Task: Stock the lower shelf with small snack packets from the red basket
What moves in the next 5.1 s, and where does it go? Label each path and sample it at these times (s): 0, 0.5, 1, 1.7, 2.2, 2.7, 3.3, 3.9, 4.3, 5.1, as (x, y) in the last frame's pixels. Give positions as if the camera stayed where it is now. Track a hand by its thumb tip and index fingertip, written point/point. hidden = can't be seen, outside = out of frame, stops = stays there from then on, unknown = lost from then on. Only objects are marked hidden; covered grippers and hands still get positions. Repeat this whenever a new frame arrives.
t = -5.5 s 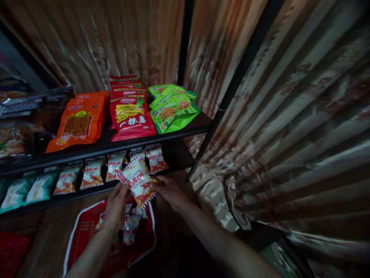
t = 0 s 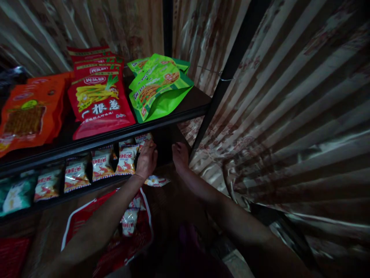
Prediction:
small white and orange snack packet: hidden hidden (112, 211) (92, 211) (90, 213) (85, 218) (99, 205) (98, 209) (98, 211) (80, 205)
left hand: (157, 152)/(159, 146) (153, 190)/(157, 183) (100, 214)/(94, 207) (82, 221)/(87, 219) (65, 210)/(73, 209) (80, 214)/(82, 212) (83, 220)/(94, 201) (87, 229)/(94, 211) (78, 225)/(91, 213) (63, 203)/(63, 207)
right hand: (174, 146)/(175, 142) (173, 189)/(171, 186) (122, 209)/(120, 214) (99, 199)/(102, 206) (89, 213)/(97, 198) (83, 225)/(83, 208) (105, 187)/(111, 185) (98, 192)/(108, 185) (100, 187)/(110, 182) (94, 196)/(101, 187)

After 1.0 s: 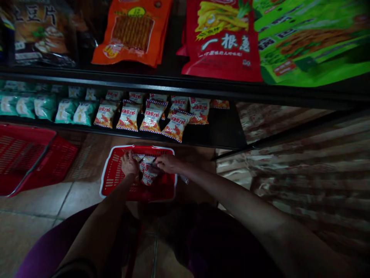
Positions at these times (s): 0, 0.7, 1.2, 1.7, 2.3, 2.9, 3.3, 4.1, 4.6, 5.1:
small white and orange snack packet: (147, 161) (143, 154) (148, 156) (146, 157) (163, 154) (163, 157) (167, 158) (148, 145) (144, 141) (145, 143)
left hand: (135, 158)/(131, 151) (134, 158)/(136, 158) (130, 143)/(132, 145) (137, 152)/(138, 151) (156, 159)/(158, 148) (154, 168)/(157, 156) (154, 161)/(159, 157) (137, 136)/(133, 140) (130, 134)/(128, 136) (126, 132)/(128, 135)
right hand: (159, 165)/(157, 168) (153, 148)/(151, 154) (151, 156)/(153, 146) (154, 163)/(152, 149) (174, 140)/(173, 142) (171, 142)/(173, 140) (175, 139)/(178, 138) (166, 143)/(165, 139) (158, 152)/(161, 148) (159, 154)/(161, 146)

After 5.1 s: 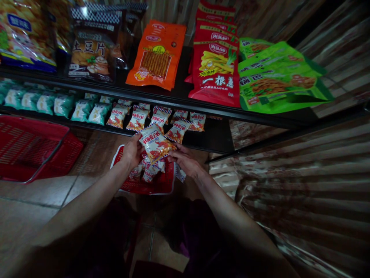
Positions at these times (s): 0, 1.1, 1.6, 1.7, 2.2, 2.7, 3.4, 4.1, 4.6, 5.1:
left hand: (141, 134)/(142, 136) (140, 135)/(139, 136) (143, 136)/(142, 138) (143, 135)/(142, 138) (141, 132)/(137, 138) (146, 133)/(141, 136) (138, 126)/(153, 129) (139, 129)/(149, 131) (138, 129)/(146, 132) (141, 134)/(142, 135)
right hand: (168, 152)/(168, 147) (157, 158)/(159, 157) (159, 160)/(160, 156) (159, 160)/(160, 157) (161, 155)/(161, 154) (166, 154)/(163, 147) (167, 160)/(158, 150) (169, 152)/(172, 145) (163, 157)/(165, 156) (163, 158)/(166, 157)

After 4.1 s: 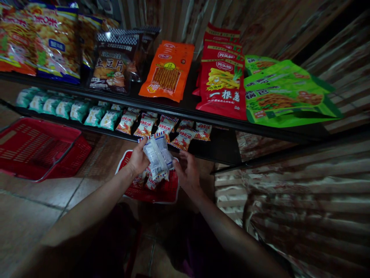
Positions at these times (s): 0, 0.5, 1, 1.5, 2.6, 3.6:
left hand: (147, 136)/(157, 139) (147, 136)/(154, 140) (148, 141)/(149, 142) (147, 143)/(148, 143) (151, 141)/(147, 142) (148, 144)/(147, 145)
right hand: (175, 160)/(178, 154) (169, 165)/(171, 164) (169, 165)/(172, 165) (170, 164)/(172, 163) (175, 161)/(175, 164) (179, 160)/(180, 158)

